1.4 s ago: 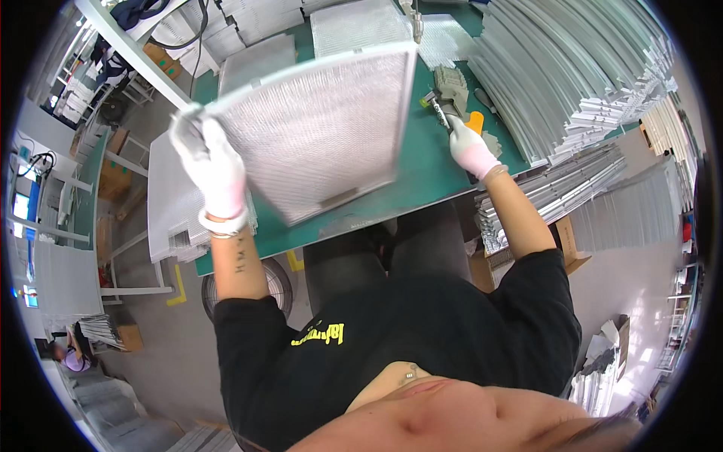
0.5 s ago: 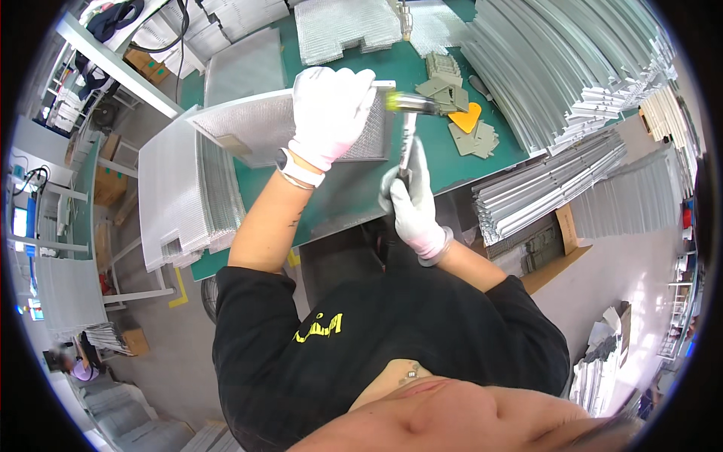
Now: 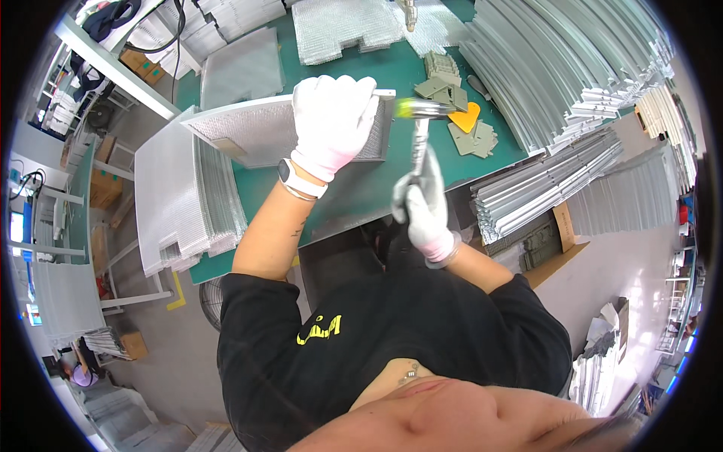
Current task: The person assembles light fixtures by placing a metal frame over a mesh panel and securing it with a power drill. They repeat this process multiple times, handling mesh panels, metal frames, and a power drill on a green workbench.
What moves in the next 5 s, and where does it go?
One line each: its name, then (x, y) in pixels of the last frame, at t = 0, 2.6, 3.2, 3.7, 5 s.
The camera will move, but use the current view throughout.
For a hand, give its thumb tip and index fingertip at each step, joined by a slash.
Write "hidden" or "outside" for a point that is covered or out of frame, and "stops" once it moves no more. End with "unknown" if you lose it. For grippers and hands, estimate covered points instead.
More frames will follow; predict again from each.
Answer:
metal-framed mesh panel: (280, 130) (284, 133) (285, 129) (283, 125) (266, 132)
small mallet with black handle: (418, 162) (433, 150) stops
power drill with screw feeder: (409, 14) (373, 29) (356, 30) (337, 30) hidden
left hand: (371, 99)/(370, 85) (404, 104)/(384, 111) (401, 94)/(390, 93) (398, 97)/(396, 88) (390, 117)/(382, 117)

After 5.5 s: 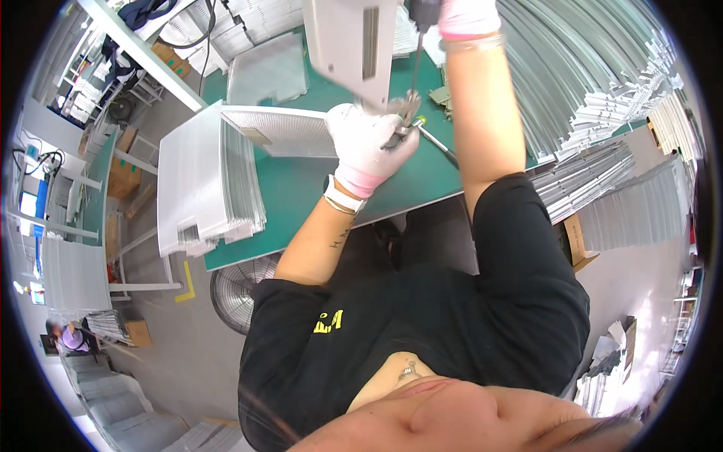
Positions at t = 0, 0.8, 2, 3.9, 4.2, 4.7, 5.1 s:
metal-framed mesh panel: (307, 132) (373, 212) (423, 234) (361, 196) (358, 199) stops
small mallet with black handle: (446, 151) (446, 151) (446, 151) (446, 151) (447, 148) (327, 154) (321, 169)
power drill with screw feeder: (384, 34) (383, 71) (386, 112) hidden (438, 4) stops
left hand: (406, 134)/(396, 133) (350, 181)/(331, 159) (406, 223)/(393, 217) (320, 163)/(307, 141) (318, 265)/(312, 255) (334, 281)/(318, 256) (331, 265)/(336, 247)
right hand: outside outside (444, 9)/(401, 37) unknown

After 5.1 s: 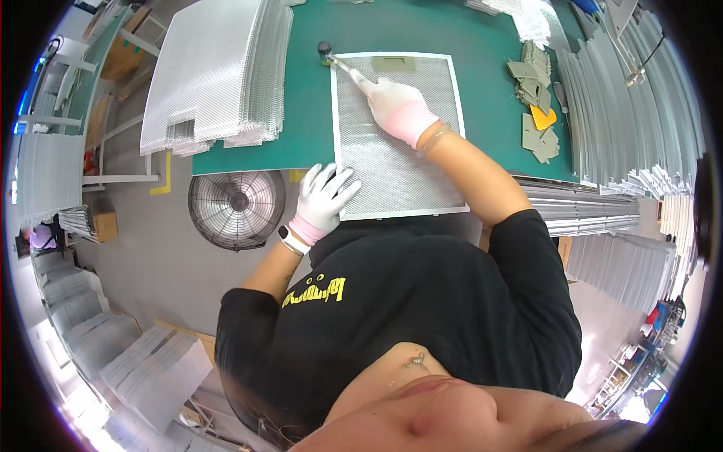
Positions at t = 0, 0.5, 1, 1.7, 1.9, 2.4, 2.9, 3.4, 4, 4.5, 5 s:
metal-framed mesh panel: (398, 140) (387, 75) (419, 17) (416, 8) (412, 8) (414, 8) (370, 62) (454, 128) hidden hidden hidden
small mallet with black handle: (367, 87) (555, 112) (553, 159) (597, 132) (680, 152) (567, 107) (499, 113) stops
notched mesh sheet: (201, 75) (201, 75) (201, 75) (201, 75) (201, 75) (201, 75) (201, 75) (201, 75) (201, 75) (211, 50) (211, 41)
left hand: (341, 197)/(355, 181) (418, 110)/(440, 91) (514, 39)/(513, 30) (521, 50)/(513, 25) (524, 52)/(522, 18) (527, 55)/(527, 15) (291, 45)/(368, 48) (246, 36)/(331, 24) (233, 103)/(197, 97) (236, 108)/(197, 96) (221, 101)/(187, 87)
right hand: (374, 91)/(359, 67) (541, 131)/(559, 106) (542, 150)/(548, 139) (572, 141)/(592, 120) (651, 151)/(685, 135) (568, 139)/(579, 97) (492, 128)/(506, 105) (564, 179)/(585, 154) unknown

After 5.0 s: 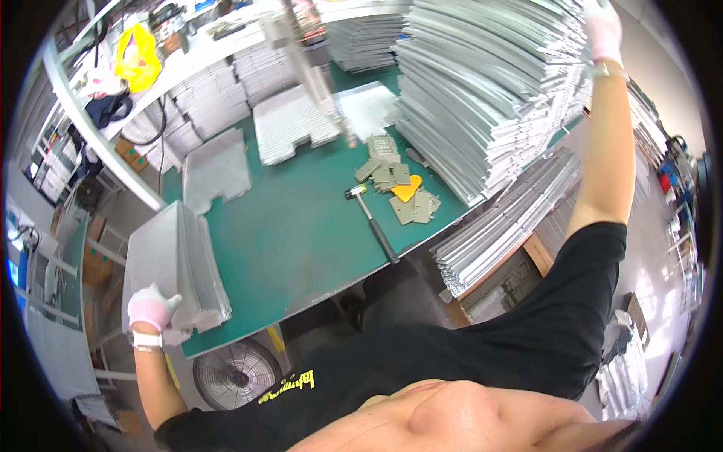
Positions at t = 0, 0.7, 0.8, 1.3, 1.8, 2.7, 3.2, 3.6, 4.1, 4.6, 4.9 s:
notched mesh sheet: (158, 262) (262, 250) (293, 260) (299, 254) (299, 254) hidden hidden hidden hidden hidden hidden
notched mesh sheet: (216, 169) (216, 169) (216, 169) (216, 169) (210, 172) (286, 246) (293, 252) stops
left hand: (181, 299)/(157, 293) (313, 308)/(281, 293) (340, 299)/(319, 286) (284, 274)/(265, 250) (285, 274)/(266, 252) (281, 296)/(251, 283) (285, 295)/(255, 283) (286, 296)/(254, 282) (286, 297)/(269, 276) stops
right hand: outside (353, 226)/(344, 210) (327, 249)/(315, 233) (253, 186)/(255, 173) (220, 149)/(217, 126) (343, 258)/(340, 229) (344, 263)/(339, 238) (343, 265)/(339, 244) (329, 128)/(339, 115) (323, 116)/(326, 98) (324, 104)/(330, 85)

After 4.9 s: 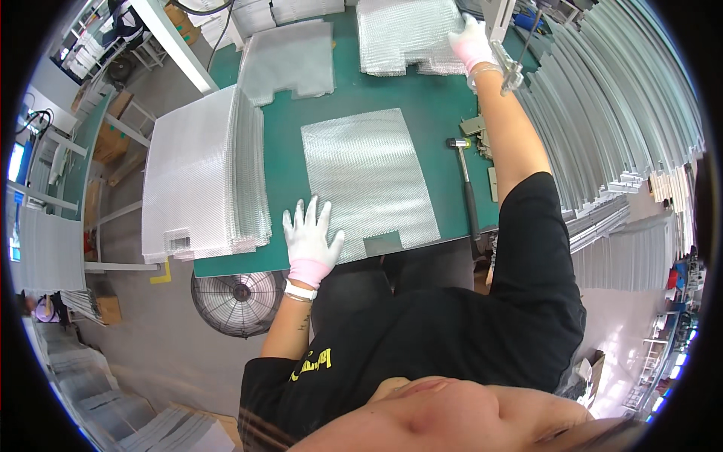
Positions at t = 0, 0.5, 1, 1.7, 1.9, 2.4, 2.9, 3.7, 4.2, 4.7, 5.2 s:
notched mesh sheet: (409, 34) (409, 34) (409, 34) (409, 34) (406, 31) outside (385, 91) (363, 182) stops
right hand: (449, 34)/(461, 17) (435, 59)/(452, 57) (438, 54)/(453, 48) (431, 60)/(449, 51) (431, 59)/(448, 49) (446, 5)/outside (439, 138)/(501, 95) (426, 206)/(428, 180) (422, 212)/(423, 191) (323, 89)/(323, 78) (315, 65)/(324, 42)

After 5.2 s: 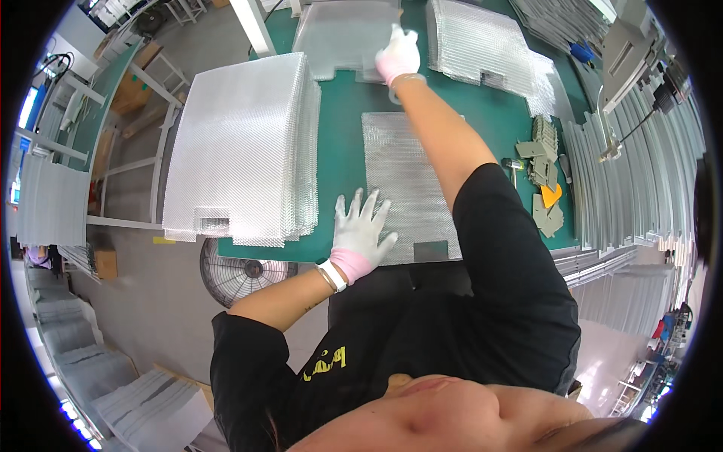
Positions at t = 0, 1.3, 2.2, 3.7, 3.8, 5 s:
notched mesh sheet: (347, 40) (347, 40) (347, 39) (425, 181) (425, 182) (417, 186)
left hand: (393, 234)/(384, 200) (394, 230)/(385, 198) (393, 230)/(383, 199) (390, 223)/(372, 189) (389, 221)/(373, 188) (379, 221)/(371, 185)
right hand: (381, 50)/(394, 28) (384, 67)/(392, 62) (370, 31)/(404, 7) (477, 208)/(489, 181) (476, 208)/(485, 181) (481, 183)/(482, 171)

